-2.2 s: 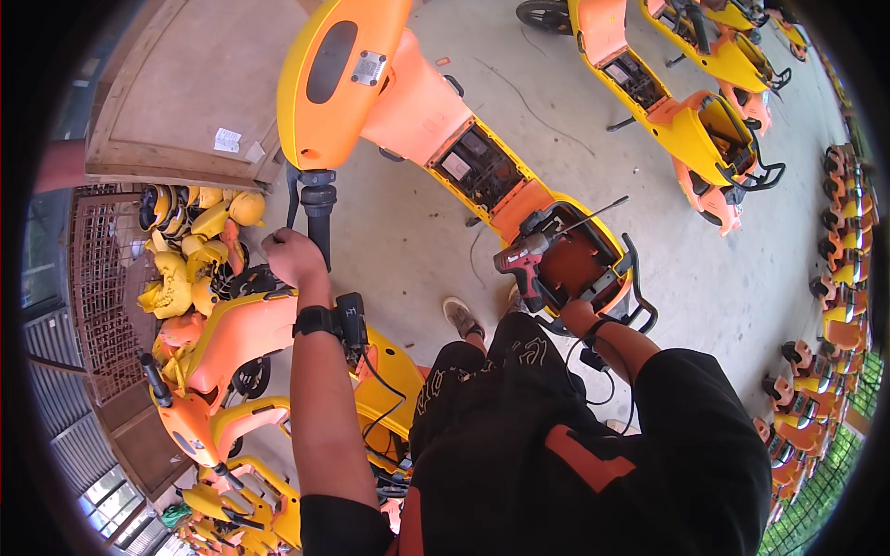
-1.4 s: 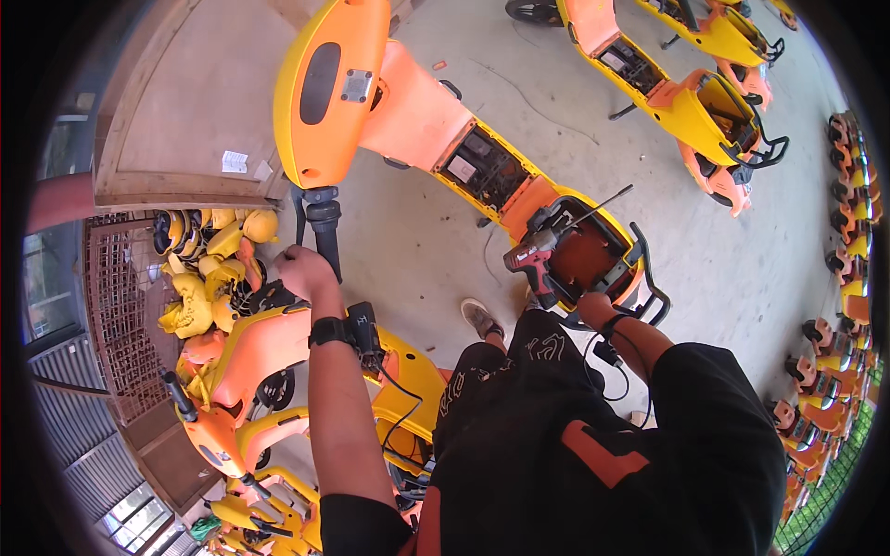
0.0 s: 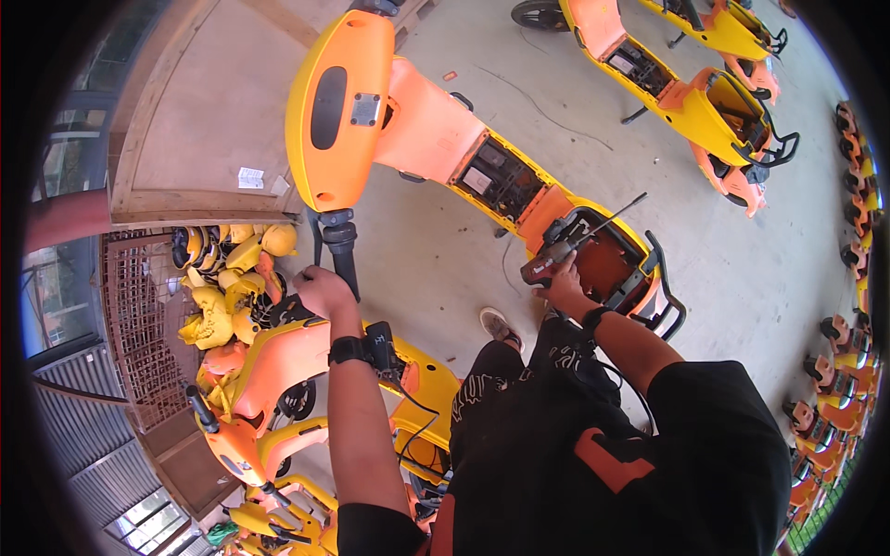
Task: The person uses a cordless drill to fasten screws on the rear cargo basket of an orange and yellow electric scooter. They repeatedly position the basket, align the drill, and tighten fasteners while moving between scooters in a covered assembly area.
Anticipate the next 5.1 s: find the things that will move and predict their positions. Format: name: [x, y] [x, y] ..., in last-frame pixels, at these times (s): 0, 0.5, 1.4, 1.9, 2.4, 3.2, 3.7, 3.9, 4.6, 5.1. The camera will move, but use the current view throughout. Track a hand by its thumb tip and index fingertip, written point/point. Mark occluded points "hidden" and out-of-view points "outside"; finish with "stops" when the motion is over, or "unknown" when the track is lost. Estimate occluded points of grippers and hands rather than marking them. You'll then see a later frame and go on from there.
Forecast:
red and black cordless drill with long bit: [549, 263] [581, 260] [635, 438] [613, 418] [595, 421] [592, 412] [597, 408] [594, 408] [601, 408] [607, 419]
left hand: [305, 269]/[308, 271] [313, 260]/[315, 259] [582, 333]/[579, 342] [597, 331]/[593, 342] [591, 343]/[586, 349] [596, 337]/[591, 342] [591, 330]/[586, 339] [578, 323]/[575, 332] [570, 316]/[565, 323] [583, 311]/[576, 318]
right hand: [539, 290]/[576, 251] [568, 291]/[605, 246] [617, 444]/[634, 426] [596, 428]/[618, 410] [573, 426]/[597, 414] [569, 409]/[588, 401] [577, 401]/[599, 396] [573, 403]/[597, 397] [577, 410]/[602, 400] [586, 434]/[617, 409]

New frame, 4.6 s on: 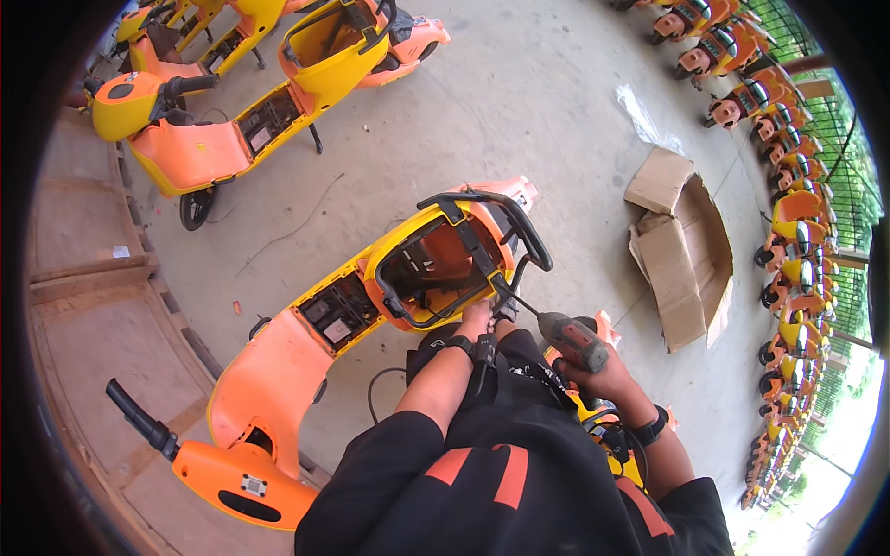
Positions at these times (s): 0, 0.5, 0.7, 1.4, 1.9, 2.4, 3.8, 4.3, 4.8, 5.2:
red and black cordless drill with long bit: [573, 341] [589, 331] [600, 327] [643, 354] [632, 352] [627, 358] [547, 348] [537, 348] [536, 346] [531, 353]
left hand: [486, 298]/[491, 305] [485, 283]/[489, 293] [486, 282]/[490, 294] [495, 284]/[491, 280] [498, 295]/[493, 296] [505, 310]/[502, 320] [484, 287]/[468, 284] [497, 283]/[482, 287] [491, 283]/[478, 285] [489, 284]/[475, 285]
right hand: [564, 370]/[567, 333] [593, 361]/[585, 315] [607, 357]/[593, 313] [642, 381]/[637, 355] [632, 377]/[628, 358] [623, 379]/[619, 361] [536, 352]/[535, 345] [528, 354]/[529, 347] [526, 350]/[527, 344] [520, 359]/[521, 353]

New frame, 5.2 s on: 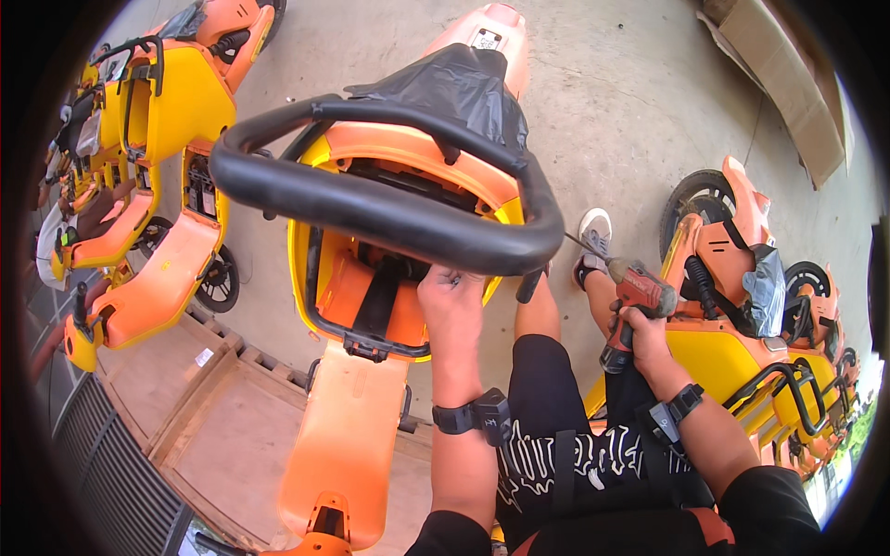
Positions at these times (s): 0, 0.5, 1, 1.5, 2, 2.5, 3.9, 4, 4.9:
red and black cordless drill with long bit: [641, 292] [641, 303] [636, 310] [627, 309] [623, 309] [636, 302] [635, 300] [635, 302] [747, 295]
small metal bolt: [478, 248] [468, 252] [462, 256] [464, 258] hidden hidden hidden [479, 255] [491, 233]
left hand: [486, 248]/[477, 245] [474, 254]/[451, 243] [467, 254]/[452, 250] [467, 258]/[450, 251] [479, 254]/[457, 253] [496, 252]/[468, 250] [488, 259]/[473, 243] [486, 262]/[470, 247] [499, 241]/[478, 230]
right hand: [625, 312]/[626, 294] [627, 323]/[624, 305] [621, 332]/[620, 312] [611, 333]/[613, 313] [610, 335]/[612, 311] [621, 324]/[621, 306] [621, 323]/[620, 306] [621, 324]/[620, 306] [737, 339]/[721, 296]

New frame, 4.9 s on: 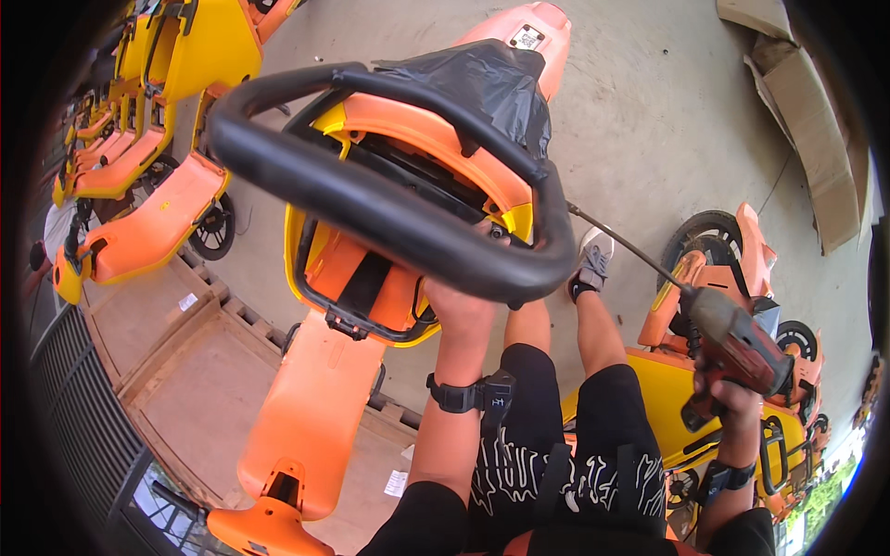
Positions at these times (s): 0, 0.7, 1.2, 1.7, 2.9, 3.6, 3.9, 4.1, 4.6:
red and black cordless drill with long bit: [737, 347] [844, 433] hidden hidden hidden hidden hidden hidden hidden
left hand: [504, 241]/[486, 227] [519, 237]/[496, 213] [519, 238]/[498, 217] [525, 237]/[499, 216] [534, 238]/[508, 207] [543, 247]/[510, 207] [541, 244]/[510, 209] [540, 245]/[507, 211] [539, 247]/[513, 216]
right hand: [719, 388]/[711, 342] [803, 487]/[828, 399] [804, 475]/[834, 380] [798, 499]/[838, 403] unknown

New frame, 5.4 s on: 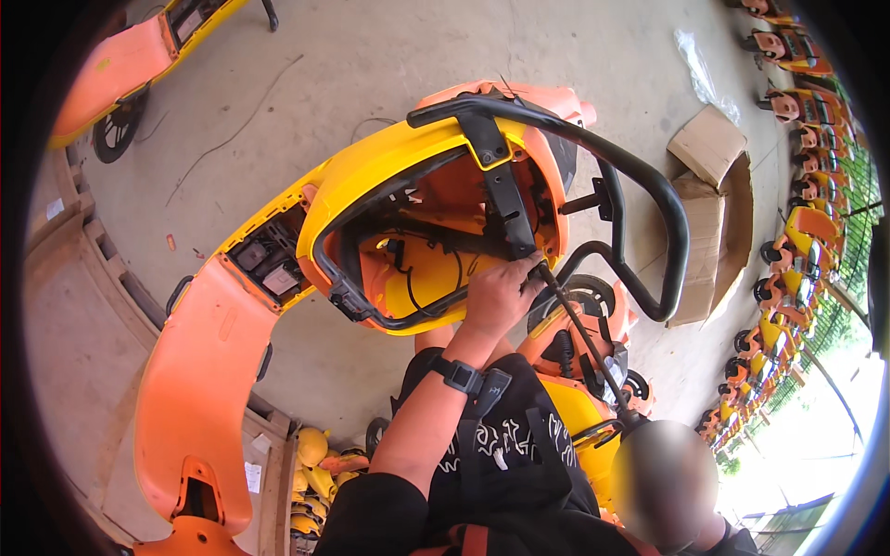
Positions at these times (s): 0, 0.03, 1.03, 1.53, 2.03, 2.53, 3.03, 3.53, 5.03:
red and black cordless drill with long bit: [665, 480] [657, 480] [745, 389] [754, 420] [718, 453] [723, 452] [739, 434] [767, 395] [747, 371]
left hand: [542, 282]/[540, 253] [542, 282]/[541, 253] [532, 304]/[542, 305] [542, 294]/[528, 319] [540, 297]/[522, 322] [540, 298]/[530, 321] [541, 299]/[550, 313] [545, 297]/[546, 320] [535, 300]/[529, 319]
right hand: [640, 488]/[646, 446] [636, 490]/[642, 448] [735, 425]/[722, 397] [734, 440]/[748, 399] [694, 455]/[710, 406] [692, 452]/[714, 416] [728, 465]/[723, 431] [768, 426]/[753, 402] [752, 404]/[733, 378]

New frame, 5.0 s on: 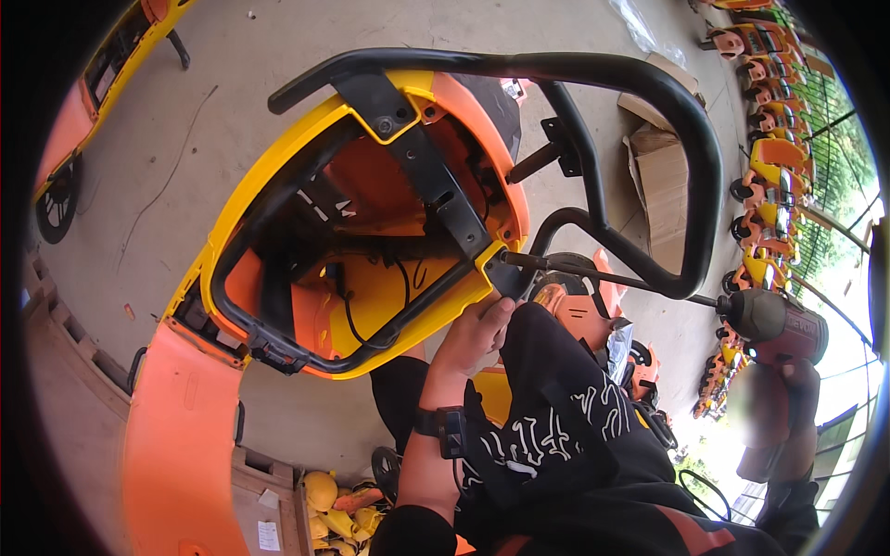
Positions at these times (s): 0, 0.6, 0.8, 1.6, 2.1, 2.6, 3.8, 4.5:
red and black cordless drill with long bit: [776, 331] [785, 331] [782, 348] [787, 345] [777, 337] [742, 332] [775, 309] [800, 269]
left hand: [506, 299]/[504, 323] [496, 306]/[483, 336] [497, 311]/[490, 322] [456, 314]/[475, 336] [476, 313]/[448, 324] [459, 314]/[447, 322] [466, 260]/[503, 266] [454, 303]/[465, 269]
right hand: [790, 369]/[760, 342] [796, 382]/[755, 359] [793, 398]/[758, 377] [783, 399]/[757, 355] [772, 400]/[746, 346] [727, 390]/[717, 357] [776, 370]/[754, 326] [798, 321]/[767, 282]

